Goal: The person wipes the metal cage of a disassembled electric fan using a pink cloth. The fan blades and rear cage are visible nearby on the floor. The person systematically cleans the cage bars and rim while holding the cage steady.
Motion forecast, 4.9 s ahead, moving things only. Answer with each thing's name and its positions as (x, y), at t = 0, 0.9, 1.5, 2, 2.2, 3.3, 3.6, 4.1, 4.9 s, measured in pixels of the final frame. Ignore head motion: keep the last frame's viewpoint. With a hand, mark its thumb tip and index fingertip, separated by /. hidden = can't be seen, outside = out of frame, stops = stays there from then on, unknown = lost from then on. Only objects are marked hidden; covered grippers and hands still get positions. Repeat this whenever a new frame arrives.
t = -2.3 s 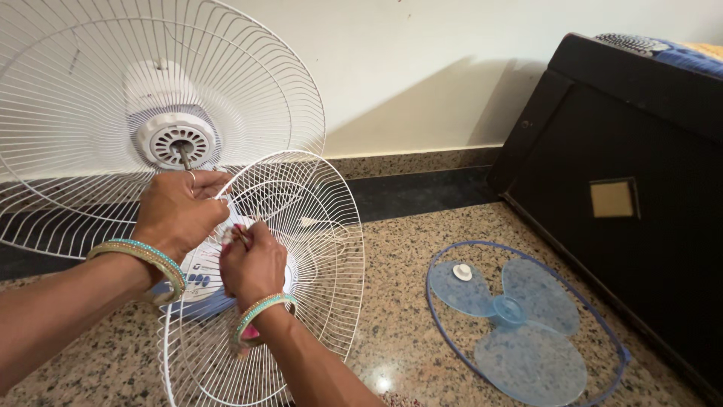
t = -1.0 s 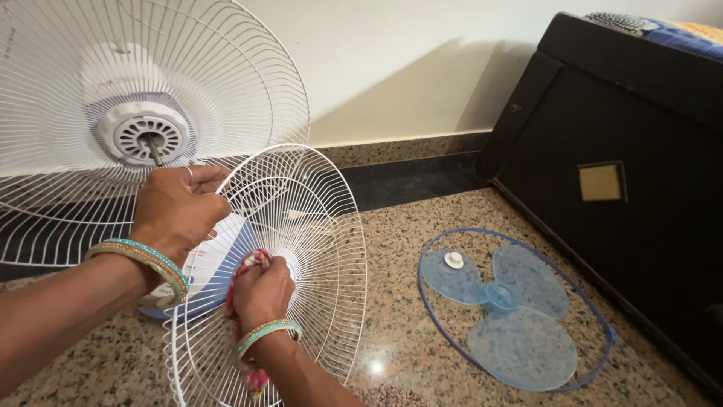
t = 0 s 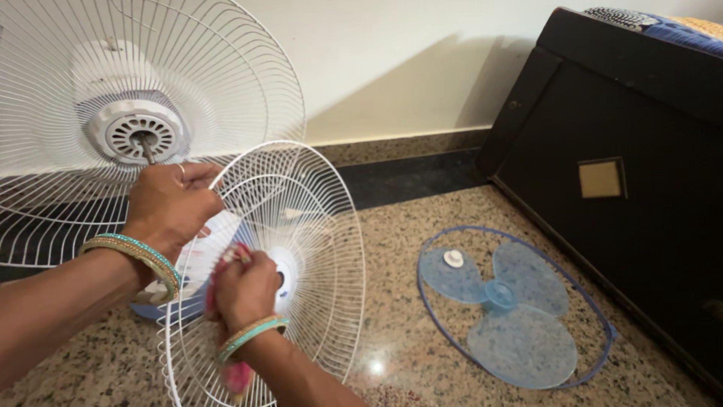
white wire front fan cage: (271, 278) (276, 273) (285, 275) (275, 293) (271, 291) (283, 285) stops
pink patterned cloth: (224, 301) (215, 292) (214, 261) (226, 284) (244, 303) (247, 293) (213, 288) (238, 229) (234, 329)
left hand: (220, 200)/(225, 175) (227, 188)/(232, 164) (234, 223)/(250, 158) (220, 211)/(231, 171) (211, 210)/(227, 173) (229, 205)/(243, 168) (222, 205)/(241, 169) (230, 210)/(249, 171) (242, 192)/(249, 168)
right hand: (237, 259)/(237, 263) (217, 243)/(210, 249) (239, 183)/(235, 178) (226, 232)/(234, 233) (252, 272)/(258, 270) (261, 265)/(270, 270) (215, 270)/(216, 268) (252, 189)/(255, 187) (195, 346)/(193, 334)

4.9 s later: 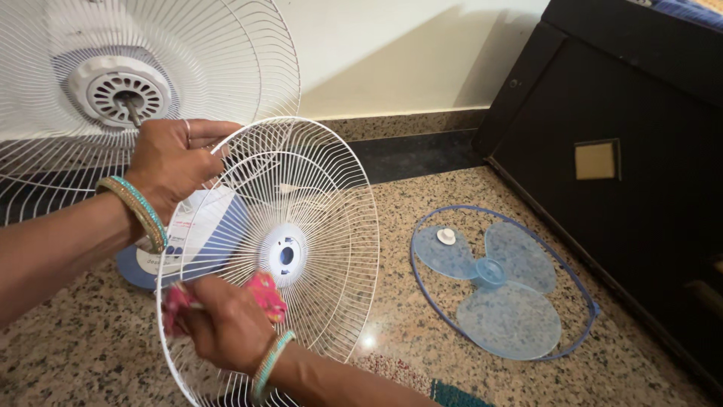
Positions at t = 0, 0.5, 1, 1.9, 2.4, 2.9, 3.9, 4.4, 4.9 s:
white wire front fan cage: (276, 260) (269, 256) (270, 266) (277, 275) (278, 282) (288, 281) (290, 267) (287, 271) (252, 287)
pink patterned cloth: (226, 298) (184, 242) (247, 211) (262, 206) (285, 229) (292, 226) (320, 239) (276, 202) (226, 205)
left hand: (236, 159)/(243, 135) (223, 152)/(232, 128) (226, 171)/(242, 136) (224, 185)/(242, 150) (227, 196)/(247, 160) (235, 194)/(251, 157) (228, 197)/(240, 156) (222, 205)/(240, 164) (256, 91)/(258, 113)
right hand: (187, 314)/(184, 302) (189, 227)/(182, 222) (261, 167)/(276, 166) (269, 158)/(271, 156) (300, 173)/(297, 177) (310, 168)/(316, 174) (343, 187)/(345, 187) (309, 126)/(295, 146) (197, 161)/(221, 174)

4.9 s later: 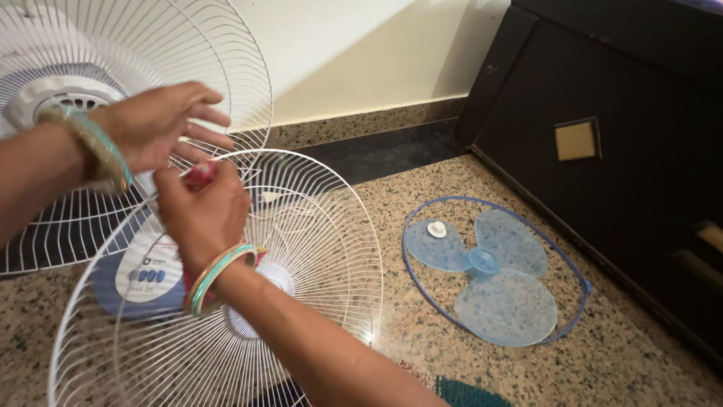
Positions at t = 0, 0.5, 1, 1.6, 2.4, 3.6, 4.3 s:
white wire front fan cage: (233, 296) (221, 306) (210, 309) (211, 295) (228, 284) (241, 276) (240, 272)
pink patterned cloth: (197, 215) (145, 232) (180, 271) (249, 236) (234, 236) (251, 222) (256, 242)
left hand: (218, 94)/(224, 118) (257, 163)/(256, 162) (255, 165)/(233, 183) (220, 151)/(191, 166) (207, 147)/(179, 170) (220, 146)/(191, 167) (204, 158)/(182, 174)
right hand: (161, 172)/(190, 183) (76, 226)/(132, 238) (153, 216)/(170, 189) (276, 176)/(283, 177) (254, 168)/(260, 169) (259, 170)/(260, 167) (196, 191)/(197, 188)

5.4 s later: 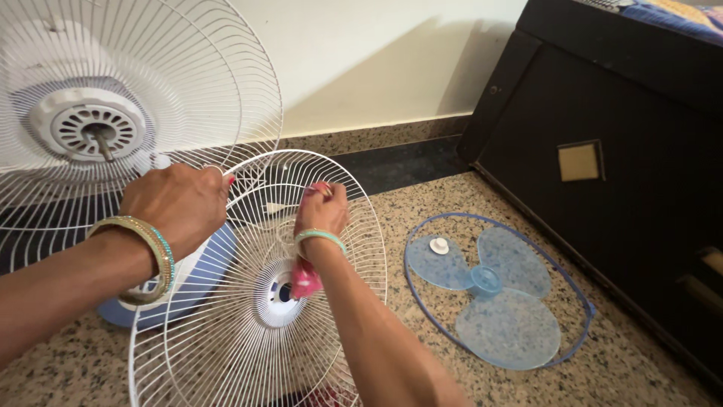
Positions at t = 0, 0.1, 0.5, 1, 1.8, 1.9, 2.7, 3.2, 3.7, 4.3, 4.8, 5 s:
white wire front fan cage: (264, 292) (266, 293) (263, 293) (232, 297) (249, 265) (247, 264) (246, 263) (253, 289) (257, 283) (262, 287) (272, 290) (273, 285)
pink patterned cloth: (305, 251) (297, 227) (281, 216) (212, 230) (233, 251) (263, 241) (197, 249) (279, 241) (259, 256) (271, 245) (284, 248) (279, 248)
left hand: (230, 178)/(209, 201) (231, 178)/(209, 201) (219, 188)/(194, 206) (235, 87)/(246, 130) (247, 138)/(240, 126) (242, 144)/(244, 129) (213, 149)/(209, 139) (219, 175)/(216, 165) (223, 166)/(213, 167) (232, 176)/(224, 166) (245, 177)/(237, 166) (253, 172)/(241, 163)
right hand: (320, 188)/(321, 188) (320, 164)/(317, 168) (303, 141)/(311, 169) (227, 140)/(246, 165) (255, 185)/(257, 180) (287, 180)/(298, 177) (181, 242)/(175, 222) (295, 179)/(303, 180) (218, 229)/(211, 214) (264, 184)/(266, 188) (289, 188)/(294, 185) (249, 209)/(252, 200)

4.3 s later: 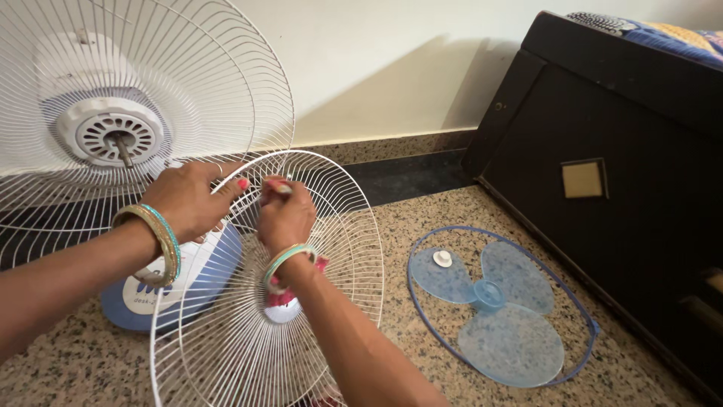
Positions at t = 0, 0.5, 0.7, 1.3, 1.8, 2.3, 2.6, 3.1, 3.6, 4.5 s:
white wire front fan cage: (271, 292) (281, 295) (281, 290) (275, 285) (272, 285) (273, 281) (271, 278) (275, 289) (252, 298) (197, 296)
pink patterned cloth: (280, 251) (292, 254) (288, 254) (290, 244) (283, 238) (247, 274) (257, 257) (273, 221) (227, 240) (271, 266)
left hand: (247, 183)/(239, 173) (260, 184)/(252, 173) (267, 179)/(256, 170) (246, 183)/(245, 166) (238, 179)/(231, 167) (242, 175)/(232, 167) (234, 183)/(235, 166) (231, 204)/(230, 172) (236, 118)/(243, 150) (219, 168)/(225, 154)
right hand: (276, 191)/(277, 195) (299, 196)/(304, 193) (261, 215)/(264, 206) (299, 185)/(309, 186) (262, 196)/(252, 189) (212, 239)/(217, 232) (273, 189)/(272, 191) (314, 146)/(298, 164) (244, 159)/(235, 188) (303, 214)/(310, 207)

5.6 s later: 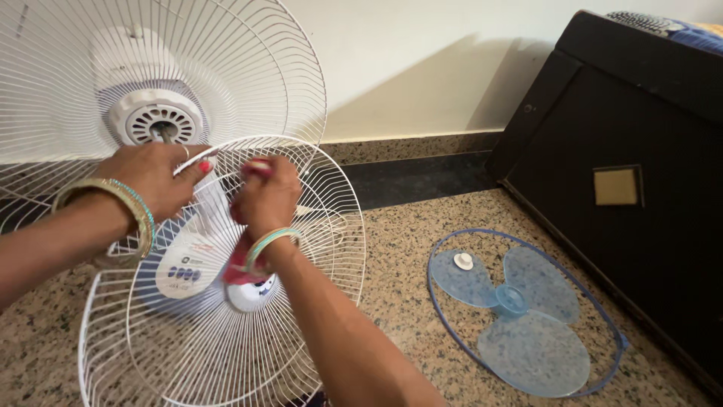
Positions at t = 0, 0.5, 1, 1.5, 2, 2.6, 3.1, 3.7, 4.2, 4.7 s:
pink patterned cloth: (242, 231) (263, 236) (254, 240) (275, 268) (232, 298) (271, 297) (217, 317) (252, 301) (233, 321) (270, 291)
left hand: (208, 169)/(207, 153) (223, 162)/(222, 147) (222, 156)/(225, 140) (209, 156)/(219, 139) (203, 160)/(220, 135) (200, 155)/(221, 130) (192, 159)/(222, 133) (191, 169)/(219, 135) (185, 176)/(213, 139) (186, 180)/(220, 141)
right hand: (260, 171)/(260, 165) (242, 193)/(240, 188) (258, 186)/(252, 174) (286, 233)/(283, 227) (221, 270)/(216, 257) (277, 283)/(275, 288) (231, 289)/(237, 294) (260, 299)/(261, 273) (245, 270)/(250, 274) (276, 263)/(277, 244)

